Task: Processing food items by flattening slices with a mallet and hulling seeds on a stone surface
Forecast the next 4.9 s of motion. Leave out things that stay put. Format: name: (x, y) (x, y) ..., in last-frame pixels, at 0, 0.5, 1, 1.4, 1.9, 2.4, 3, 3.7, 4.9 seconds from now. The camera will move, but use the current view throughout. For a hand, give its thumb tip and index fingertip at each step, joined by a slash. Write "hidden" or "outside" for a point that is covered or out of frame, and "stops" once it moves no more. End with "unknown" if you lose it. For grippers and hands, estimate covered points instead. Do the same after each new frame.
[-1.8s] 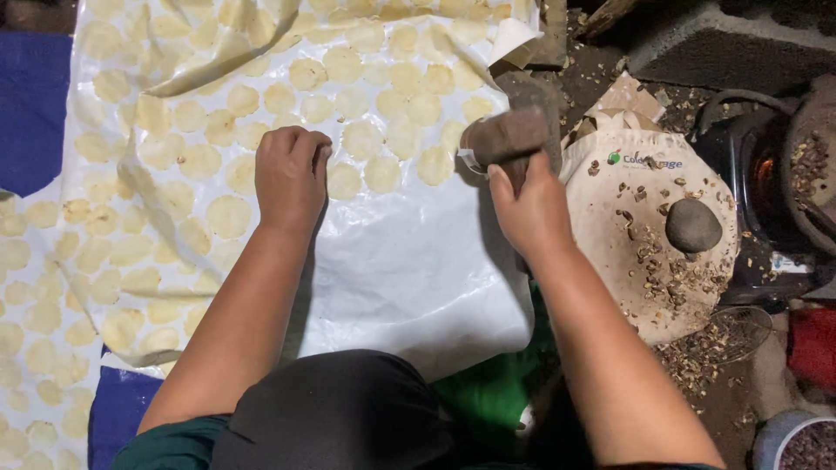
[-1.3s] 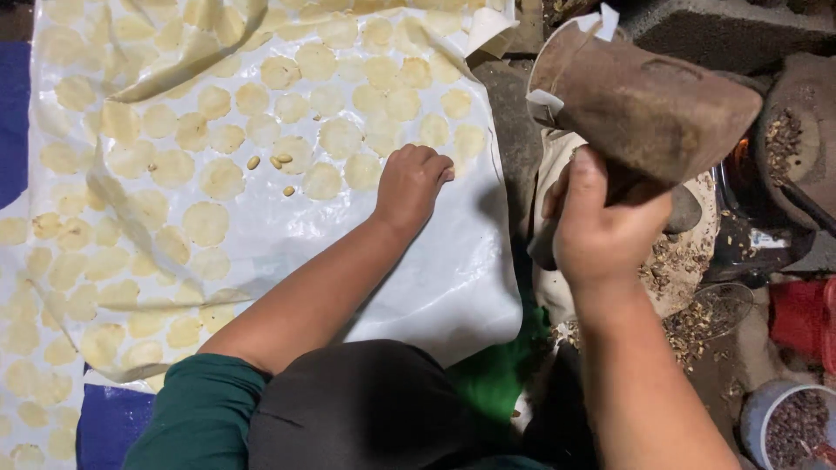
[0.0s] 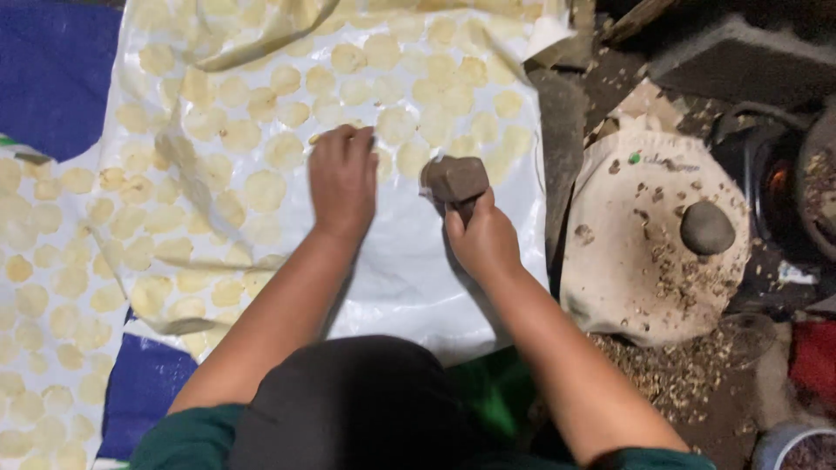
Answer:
mallet with dark red handle: (457, 183) (460, 174) (472, 183) (498, 147) (549, 139) (451, 155) (586, 140) (437, 174) (524, 243)
white plastic sheet with yellow chips: (327, 176) (327, 176) (327, 176) (327, 176) (327, 176) (327, 176) (327, 176) (327, 176) (360, 169)
left hand: (378, 155)/(373, 130) (386, 165)/(377, 161) (422, 171)/(424, 164) (354, 142)/(350, 135) (427, 189)/(417, 183) (338, 133)/(343, 128) (414, 193)/(413, 162) (355, 146)/(357, 130) (385, 127)/(376, 99)
right hand: (449, 214)/(484, 195) (454, 203)/(482, 193) (464, 218)/(486, 221) (475, 179)/(507, 173) (516, 192)/(507, 233) (445, 187)/(475, 190) (513, 204)/(517, 235) (436, 211)/(458, 207) (506, 263)/(529, 269)

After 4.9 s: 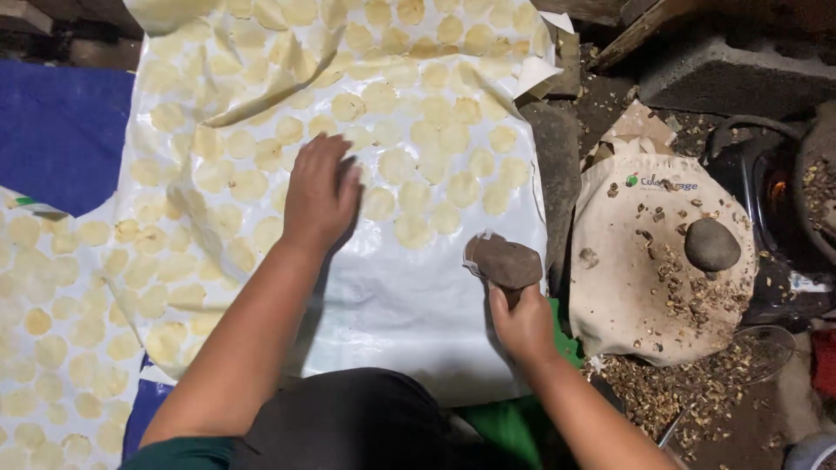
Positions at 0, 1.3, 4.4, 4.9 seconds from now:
mallet with dark red handle: (506, 265) (477, 201) (405, 204) (405, 204)
white plastic sheet with yellow chips: (340, 209) (344, 191) (505, 138) (505, 138)
left hand: (358, 169)/(349, 144) (188, 187)/(161, 160) unknown
right hand: (489, 286)/(513, 289) (463, 220)/(493, 214) (780, 255)/(780, 256) (729, 189)/(736, 193)

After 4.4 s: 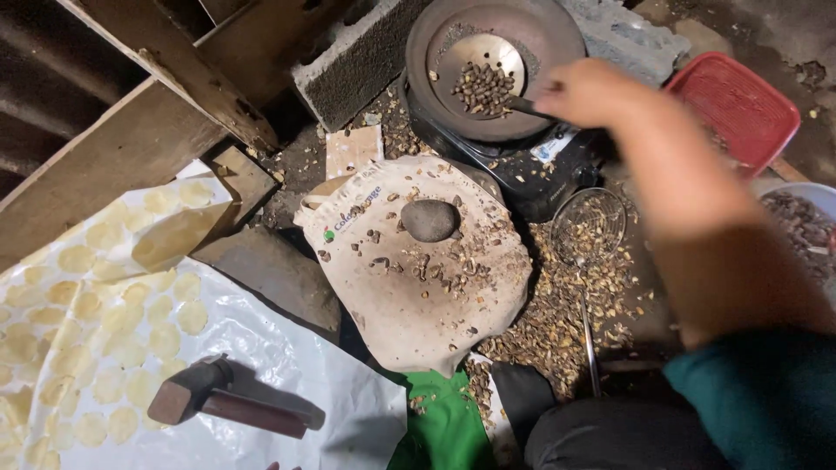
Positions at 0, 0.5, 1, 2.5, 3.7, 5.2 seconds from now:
round gray stone: (430, 219) (430, 219) (430, 219) (454, 222) (422, 248) (399, 236)
right hand: (546, 110)/(555, 103) (475, 84)/(491, 76) (507, 72)/(501, 70) (450, 233)/(451, 197) (430, 256)/(420, 229) (408, 251)/(396, 228)

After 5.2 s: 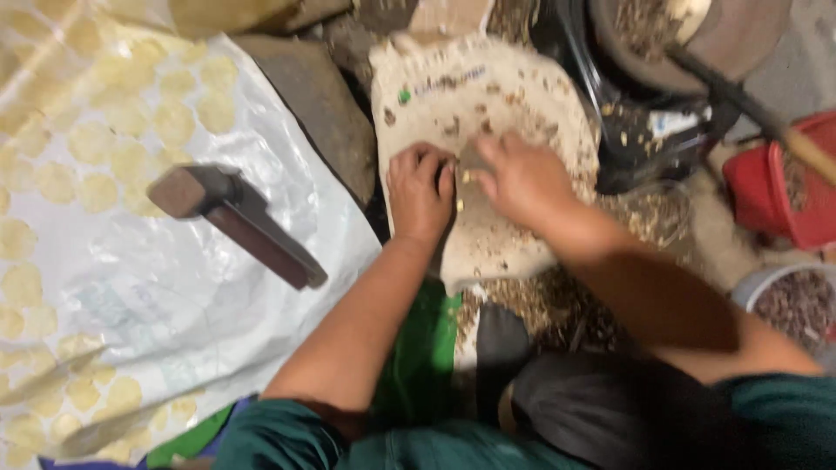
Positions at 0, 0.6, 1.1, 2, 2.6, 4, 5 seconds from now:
round gray stone: (483, 157) (496, 146) (491, 142) (486, 139) (483, 152) (489, 161) (485, 161)
left hand: (455, 172)/(453, 163) (456, 172)/(453, 152) (467, 174)/(459, 162) (455, 173)/(444, 144) (454, 173)/(449, 160) stops
right hand: (481, 176)/(476, 144) (487, 160)/(496, 126) (484, 159)/(495, 128) (479, 155)/(482, 121) (483, 164)/(483, 129) (491, 173)/(487, 139) (490, 175)/(485, 142)

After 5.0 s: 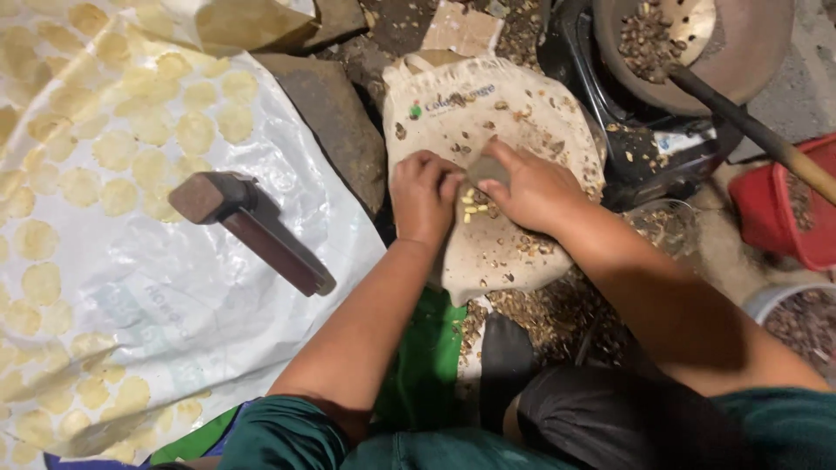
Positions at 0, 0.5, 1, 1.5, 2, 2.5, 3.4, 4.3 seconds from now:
round gray stone: (490, 174) (486, 159) (487, 176) (483, 162) (453, 176) (464, 172) (455, 180) (569, 177)
left hand: (463, 179)/(454, 173) (443, 189)/(445, 169) (460, 185)/(450, 176) (438, 183)/(438, 163) (431, 187)/(428, 169) (444, 184)/(425, 151) (453, 217)/(428, 175) (564, 397)/(580, 406)
right hand: (495, 187)/(490, 156) (482, 170)/(486, 136) (488, 188)/(483, 153) (481, 172)/(485, 142) (455, 189)/(448, 154) (467, 188)/(461, 155) (453, 198)/(448, 161) (491, 196)/(490, 183)

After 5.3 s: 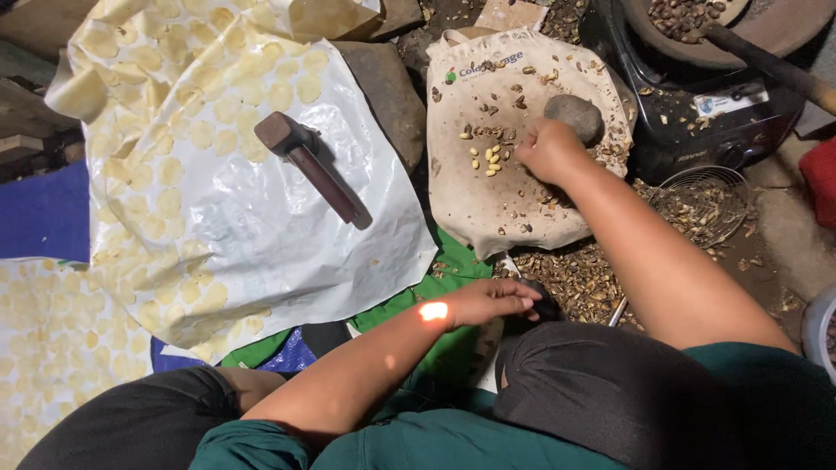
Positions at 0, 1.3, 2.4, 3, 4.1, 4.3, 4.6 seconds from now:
handful of pale hulled kernels: (487, 159) (487, 159) hidden hidden (456, 241) (476, 239) (461, 232)
left hand: (527, 304)/(537, 297) (485, 182)/(491, 191) (467, 163)/(473, 162) (474, 159)/(478, 186) (465, 207)/(467, 220) (472, 215)/(480, 221) (459, 209)/(471, 211)
right hand: (521, 154)/(528, 152) (551, 139)/(550, 128) (517, 175)/(521, 167) (535, 208)/(534, 200) (487, 153)/(492, 153) (487, 165)/(489, 160) (474, 183)/(474, 179)

